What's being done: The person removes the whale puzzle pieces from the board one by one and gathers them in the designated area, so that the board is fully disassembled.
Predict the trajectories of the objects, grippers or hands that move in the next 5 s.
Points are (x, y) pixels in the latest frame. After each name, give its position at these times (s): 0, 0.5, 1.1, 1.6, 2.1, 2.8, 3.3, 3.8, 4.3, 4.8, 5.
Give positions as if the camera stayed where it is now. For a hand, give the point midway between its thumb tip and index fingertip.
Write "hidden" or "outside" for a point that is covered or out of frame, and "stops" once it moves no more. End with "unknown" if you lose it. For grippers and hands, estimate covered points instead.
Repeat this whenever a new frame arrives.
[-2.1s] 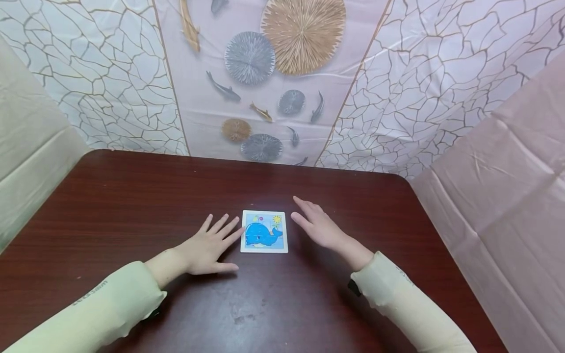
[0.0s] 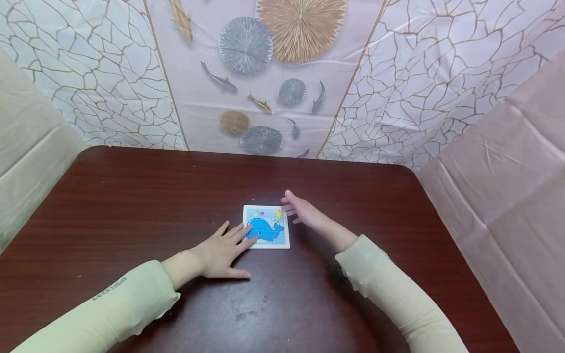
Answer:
right hand: (287, 196) (289, 197) (287, 197) (286, 196) (286, 198) (287, 200) (288, 200) (289, 199) (286, 201) (286, 207) (285, 208)

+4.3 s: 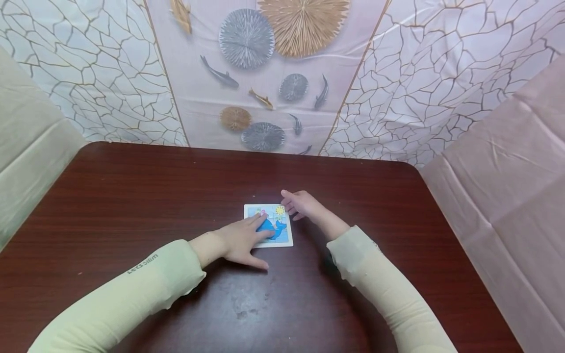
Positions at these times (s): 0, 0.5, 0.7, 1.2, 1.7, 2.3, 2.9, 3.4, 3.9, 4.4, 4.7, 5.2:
puzzle piece with yellow sun: (280, 210) (280, 211) (280, 211) (279, 210) (279, 210) (280, 208) (292, 204) (305, 203) (324, 202) (337, 206) (341, 209) (344, 211)
right hand: (287, 199) (287, 205) (287, 206) (287, 207) (286, 207) (287, 205) (299, 201) (313, 200) (332, 198) (345, 201) (349, 204) (351, 206)

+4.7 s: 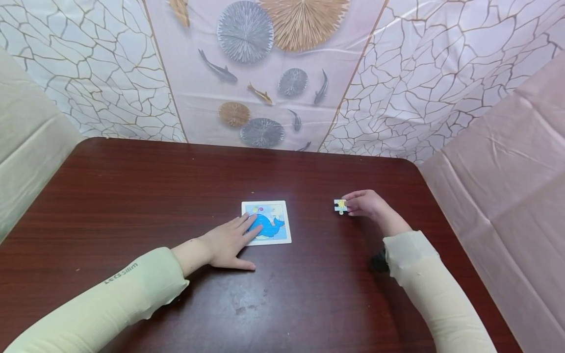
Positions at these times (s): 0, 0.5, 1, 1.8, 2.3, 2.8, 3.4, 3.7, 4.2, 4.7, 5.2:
right hand: (348, 201) (350, 203) (340, 196) (289, 199) (280, 202) (278, 202) stops

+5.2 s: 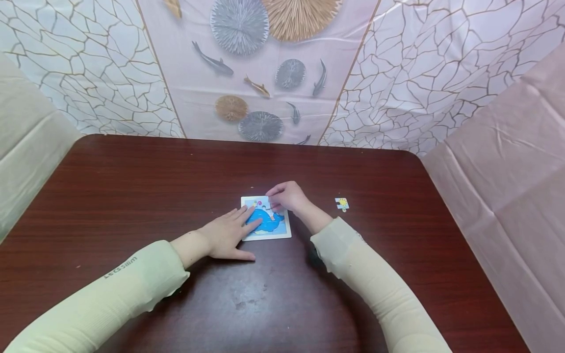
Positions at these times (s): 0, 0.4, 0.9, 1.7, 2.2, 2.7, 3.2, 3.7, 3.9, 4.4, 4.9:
puzzle piece with pink spot: (263, 202) (269, 200) (285, 200) (311, 195) (322, 200) (324, 202) stops
right hand: (273, 197) (280, 196) (295, 195) (323, 189) (334, 193) (337, 196) (339, 191) (317, 186) (302, 188) (274, 196) (264, 196)

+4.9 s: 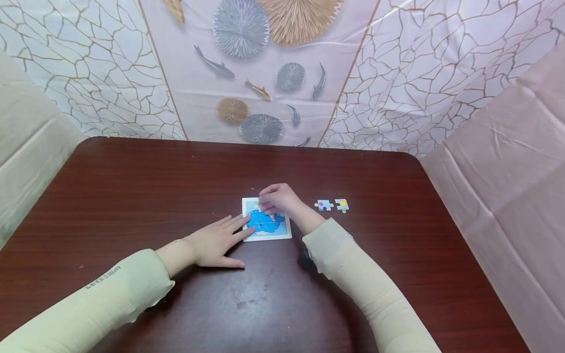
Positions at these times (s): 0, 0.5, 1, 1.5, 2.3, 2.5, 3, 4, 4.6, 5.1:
pale blue corner puzzle piece: (251, 205) (251, 205) (251, 205) (249, 204) (250, 203) (251, 203) (261, 199) (299, 193) (307, 201) (306, 203)
right hand: (264, 197) (263, 196) (264, 196) (261, 198) (260, 200) (261, 199) (271, 195) (309, 189) (317, 196) (316, 197)

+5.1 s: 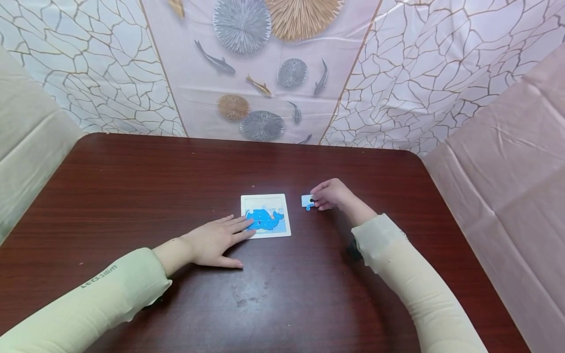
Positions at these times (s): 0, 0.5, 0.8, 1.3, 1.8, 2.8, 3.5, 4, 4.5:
right hand: (317, 195) (318, 192) (312, 192) (294, 198) (284, 202) stops

